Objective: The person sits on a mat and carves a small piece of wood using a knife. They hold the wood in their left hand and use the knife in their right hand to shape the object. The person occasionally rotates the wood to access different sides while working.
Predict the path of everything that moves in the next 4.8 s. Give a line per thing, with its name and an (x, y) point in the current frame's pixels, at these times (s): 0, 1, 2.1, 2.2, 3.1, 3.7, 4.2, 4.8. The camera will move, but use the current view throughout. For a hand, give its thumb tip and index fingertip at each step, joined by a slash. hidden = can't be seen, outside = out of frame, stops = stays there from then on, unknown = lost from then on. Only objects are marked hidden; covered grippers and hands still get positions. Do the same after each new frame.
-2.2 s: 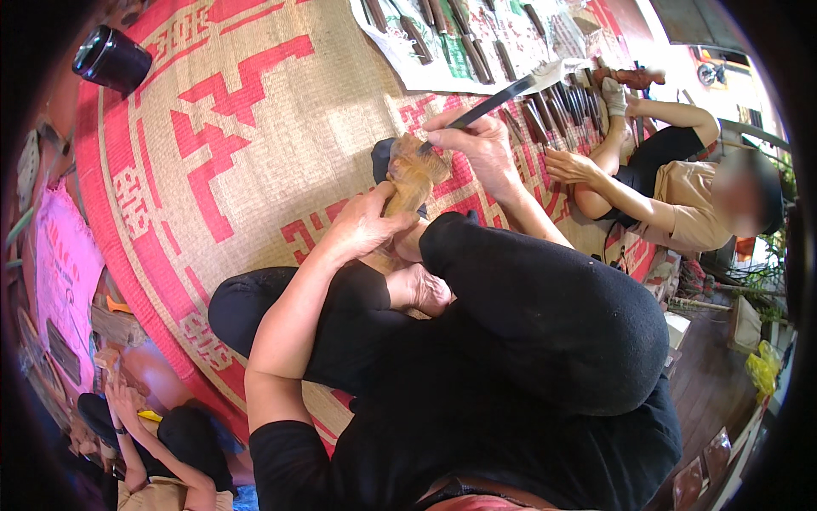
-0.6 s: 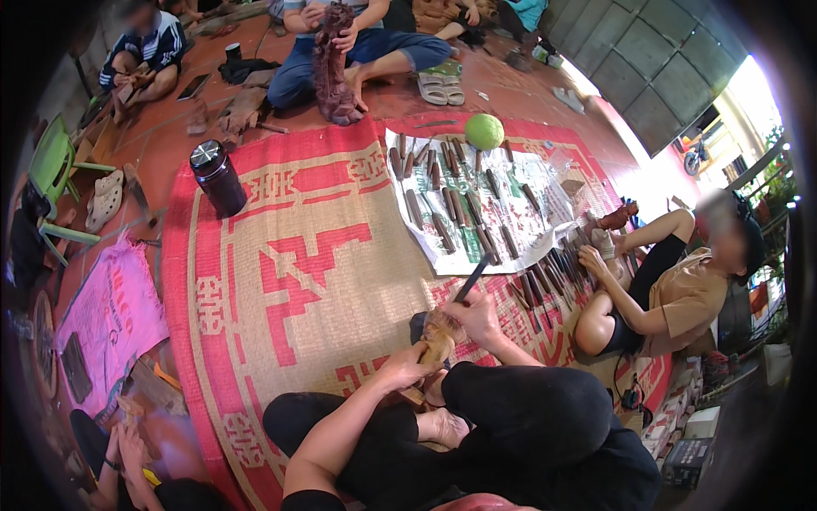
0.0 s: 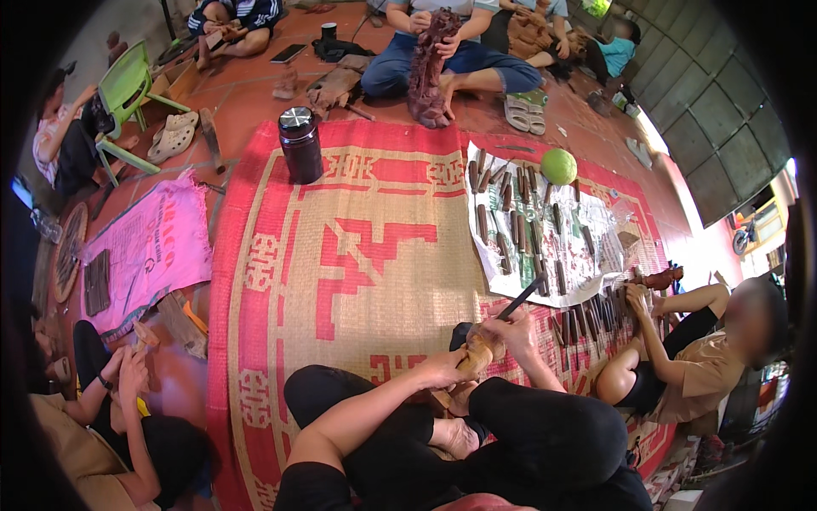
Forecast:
long dark carving knife: (514, 303) (502, 302) (527, 299) (520, 305) (521, 312) (517, 316) (532, 308) (526, 319)

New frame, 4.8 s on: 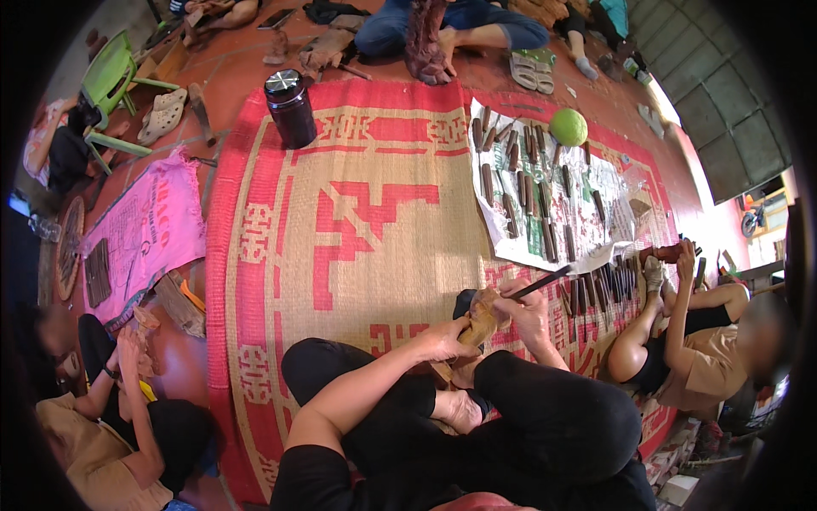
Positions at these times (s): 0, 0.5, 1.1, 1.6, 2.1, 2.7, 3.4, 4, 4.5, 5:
long dark carving knife: (532, 287) (530, 289) (555, 270) (544, 265) (539, 270) (557, 281) (559, 279) (534, 281) (547, 273) (552, 270)
right hand: (505, 296)/(505, 292) (499, 301)/(502, 297) (516, 288)/(516, 285) (509, 284)/(509, 283) (508, 292)/(508, 287) (519, 293)/(524, 290) (521, 293)/(521, 288) (506, 299)/(506, 295) (511, 291)/(511, 287) (516, 284)/(520, 285)

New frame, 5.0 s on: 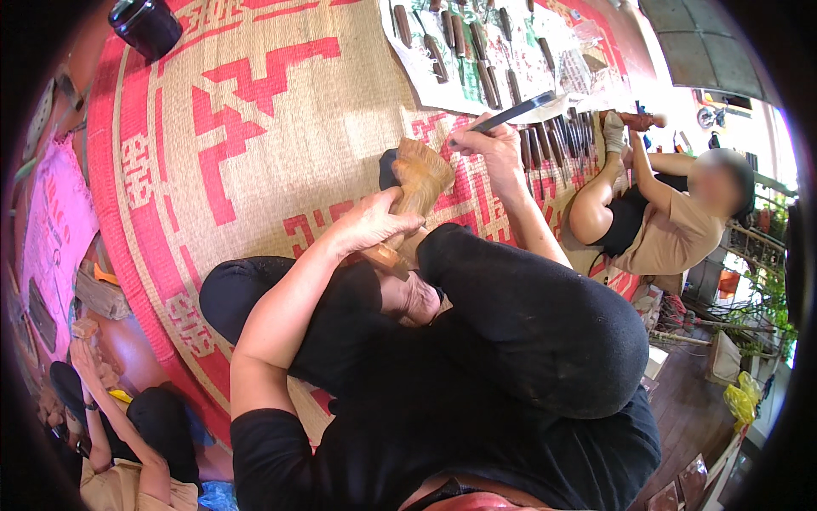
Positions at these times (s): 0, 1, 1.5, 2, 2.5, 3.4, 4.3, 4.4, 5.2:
long dark carving knife: (502, 119) (471, 123) (474, 120) (495, 105) (484, 104) (467, 116) (474, 121) (496, 110) (517, 122)
right hand: (455, 137)/(461, 138) (432, 154)/(431, 147) (439, 143)/(437, 142) (447, 129)/(446, 129) (441, 130)/(439, 128) (437, 140)/(435, 137) (440, 147)/(438, 145) (453, 134)/(451, 133) (475, 146)/(471, 143)

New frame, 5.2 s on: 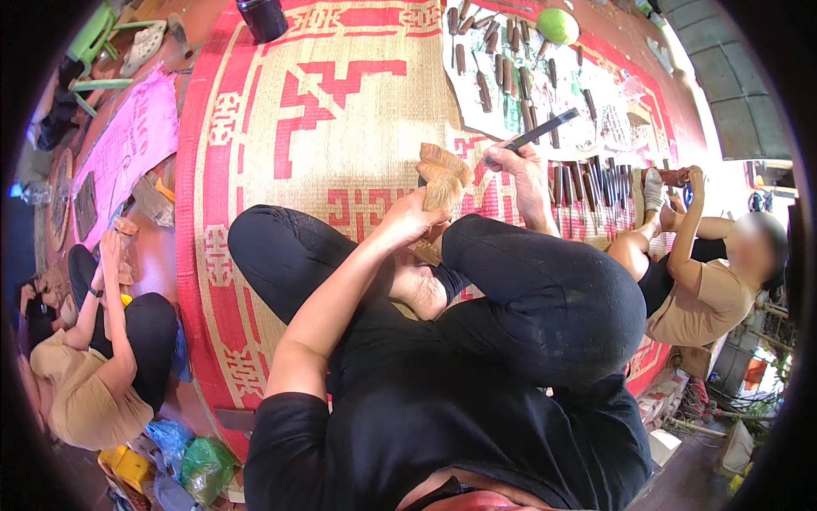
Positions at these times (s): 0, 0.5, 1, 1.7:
light wooden carving: (439, 192) (417, 162) (417, 203) (423, 188)
long dark carving knife: (532, 134) (715, 204) (756, 299) (527, 85)
left hand: (445, 215)/(436, 200) (435, 188)/(426, 170) (439, 249)/(422, 207) (437, 189)/(428, 183)
right hand: (495, 151)/(493, 150) (685, 180)/(682, 172) (752, 278)/(751, 265) (480, 108)/(487, 104)

